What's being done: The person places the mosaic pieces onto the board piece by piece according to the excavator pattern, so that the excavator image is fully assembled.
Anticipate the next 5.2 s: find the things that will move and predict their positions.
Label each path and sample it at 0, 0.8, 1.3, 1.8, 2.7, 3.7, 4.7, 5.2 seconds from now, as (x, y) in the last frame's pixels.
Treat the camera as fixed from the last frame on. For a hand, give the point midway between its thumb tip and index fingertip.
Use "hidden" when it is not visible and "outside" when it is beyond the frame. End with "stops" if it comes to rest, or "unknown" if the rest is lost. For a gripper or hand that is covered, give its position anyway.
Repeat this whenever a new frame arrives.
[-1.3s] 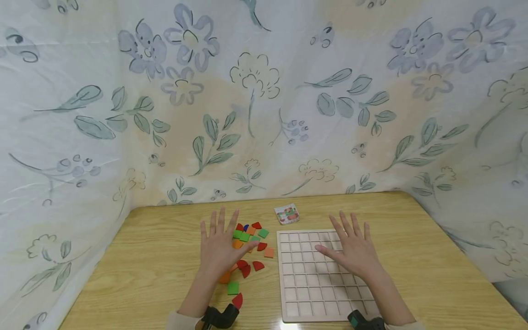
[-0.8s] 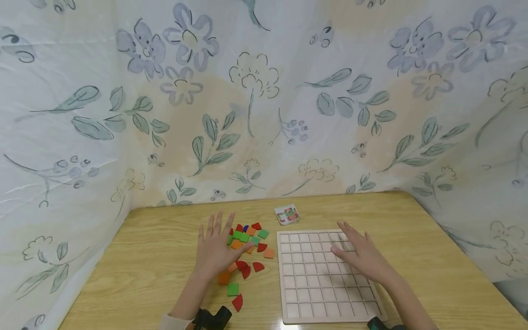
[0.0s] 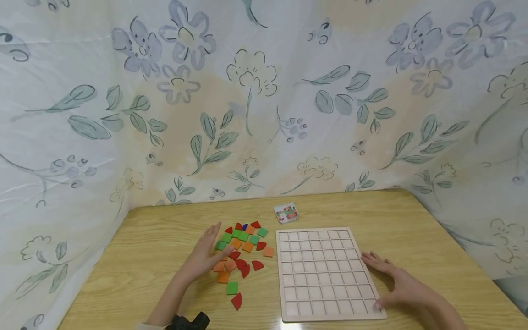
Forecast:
red quarter-circle tile: (229, 230) (229, 230) (229, 230) (229, 230) (227, 230) (225, 233) (242, 224) (258, 224)
right hand: (371, 280) (370, 278) (367, 268) stops

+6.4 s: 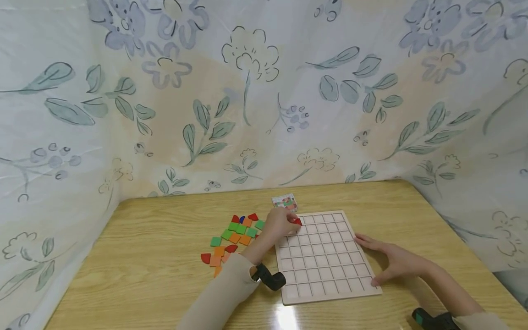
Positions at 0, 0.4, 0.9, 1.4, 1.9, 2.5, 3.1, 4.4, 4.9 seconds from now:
red quarter-circle tile: (297, 222) (309, 225) (312, 226) (313, 227) stops
light orange square tile: (267, 246) (267, 246) (267, 246) (267, 246) (267, 246) (267, 246) (268, 246) (293, 233) (312, 225)
left hand: (302, 224) (314, 228) (316, 231) (318, 232) (304, 220) (252, 209) (271, 246) (297, 235) (315, 227)

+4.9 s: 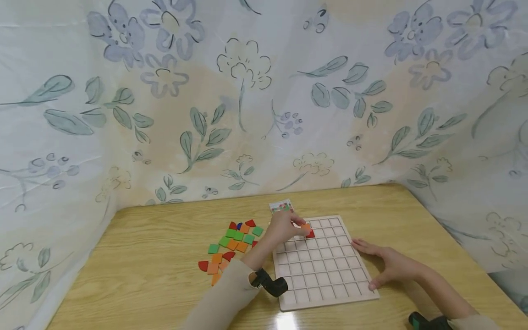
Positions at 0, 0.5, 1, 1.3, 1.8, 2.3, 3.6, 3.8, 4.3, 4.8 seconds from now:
light orange square tile: (307, 228) (316, 232) stops
left hand: (310, 230) (320, 233) (324, 234) (323, 232) (301, 216) (253, 216) (240, 265) (242, 264) (254, 254) (258, 267)

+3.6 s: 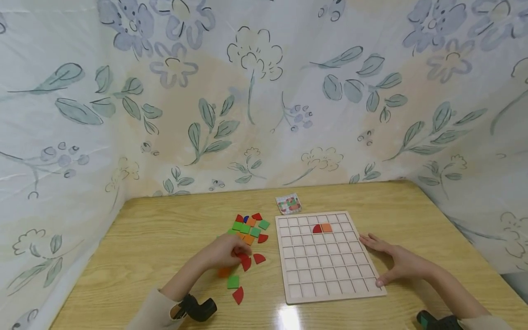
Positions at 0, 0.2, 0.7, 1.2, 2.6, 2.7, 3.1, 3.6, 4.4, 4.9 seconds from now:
red quarter-circle tile: (259, 258) (259, 258) (259, 258) (261, 259) (333, 228) (335, 227) (336, 224) (337, 226) stops
left hand: (247, 259) (249, 259) (261, 248) (265, 262) (337, 232) (339, 231) (341, 230) (342, 230) (329, 220) (267, 219)

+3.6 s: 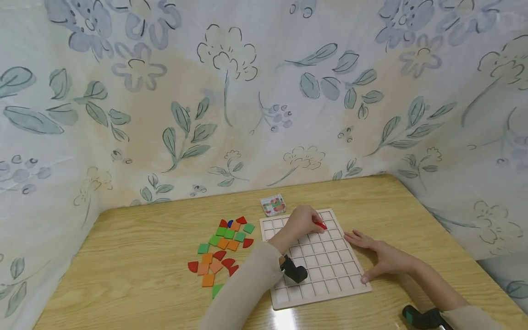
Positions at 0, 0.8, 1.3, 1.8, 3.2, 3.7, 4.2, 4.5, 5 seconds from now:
red quarter-circle tile: (227, 263) (227, 263) (227, 263) (227, 263) (232, 253) (237, 249) (278, 242) (298, 235) (314, 236)
left hand: (326, 229) (312, 219) (249, 223) (228, 252) (238, 258) (242, 252) (283, 245) (303, 237) (318, 239)

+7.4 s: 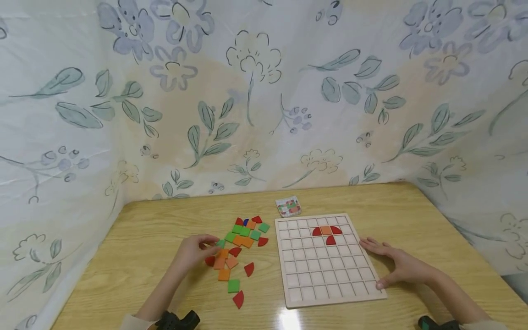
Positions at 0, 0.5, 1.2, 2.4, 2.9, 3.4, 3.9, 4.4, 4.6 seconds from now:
red quarter-circle tile: (210, 261) (202, 259) (206, 257) (250, 245) (281, 237) (283, 242) stops
left hand: (221, 246) (215, 260) (209, 253) (253, 249) (285, 240) (288, 244) stops

